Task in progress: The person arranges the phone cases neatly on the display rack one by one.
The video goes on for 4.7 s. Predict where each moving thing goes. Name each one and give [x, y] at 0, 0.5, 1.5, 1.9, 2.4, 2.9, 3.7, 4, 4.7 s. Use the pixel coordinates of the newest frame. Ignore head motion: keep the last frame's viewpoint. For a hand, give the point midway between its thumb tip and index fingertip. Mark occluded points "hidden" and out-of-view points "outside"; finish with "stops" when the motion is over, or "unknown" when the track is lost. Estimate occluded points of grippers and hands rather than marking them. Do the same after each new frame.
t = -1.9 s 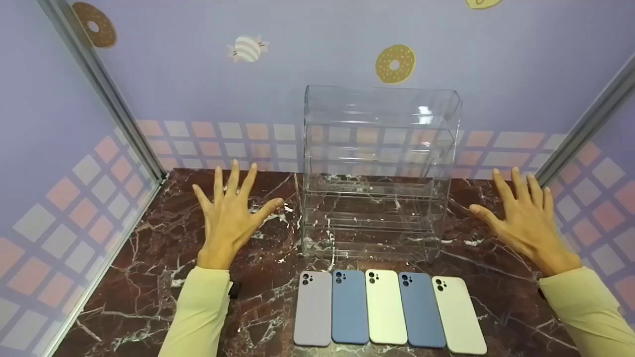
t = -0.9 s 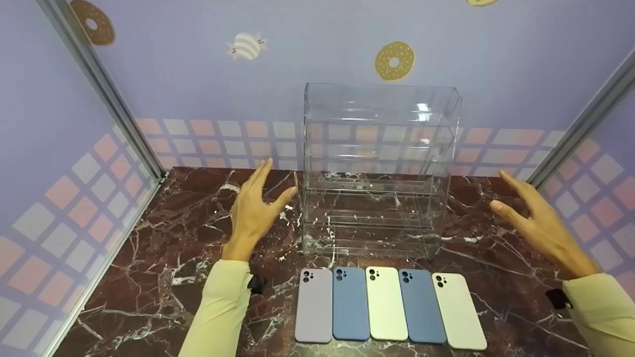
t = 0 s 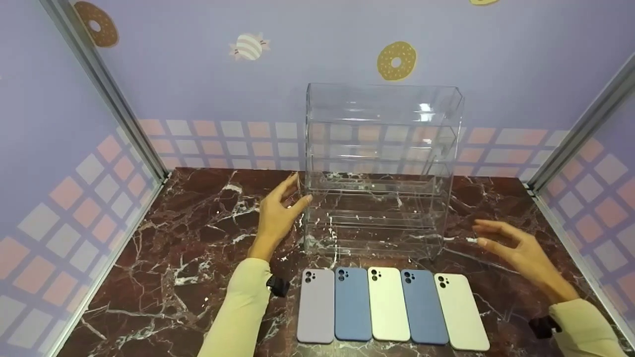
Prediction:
white phone case: [462, 311] [462, 311] [462, 311] [462, 311] [461, 311] [471, 299] [462, 252] [454, 219] [437, 143]
left hand: [301, 181] [304, 187] [305, 192] stops
right hand: [474, 226] [461, 246] [451, 271] [449, 277] [451, 279] [463, 262] [473, 218] [473, 187] [462, 110]

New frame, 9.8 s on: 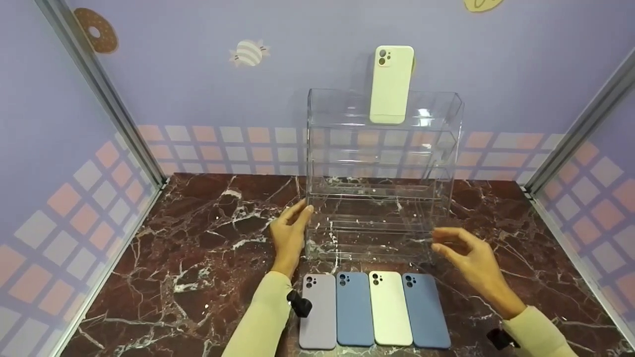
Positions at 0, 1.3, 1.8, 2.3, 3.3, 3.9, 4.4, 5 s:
blue phone case: [426, 310] [426, 310] [426, 311] [428, 315] [435, 283] [434, 226] [429, 185] [418, 139]
right hand: [430, 235] [421, 280] [421, 284] [425, 285] [444, 247] [451, 197] [449, 154] [439, 106]

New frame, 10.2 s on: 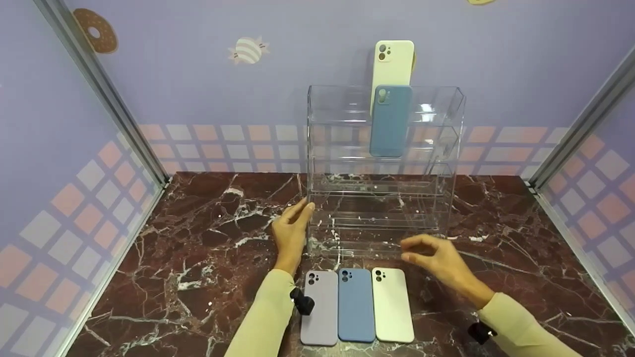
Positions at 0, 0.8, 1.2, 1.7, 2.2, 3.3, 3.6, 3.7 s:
white phone case: [393, 304] [393, 304] [392, 304] [394, 306] [396, 296] [400, 211] [400, 181] [400, 174]
right hand: [398, 247] [392, 276] [393, 278] [395, 278] [401, 258] [418, 183] [420, 152] [420, 145]

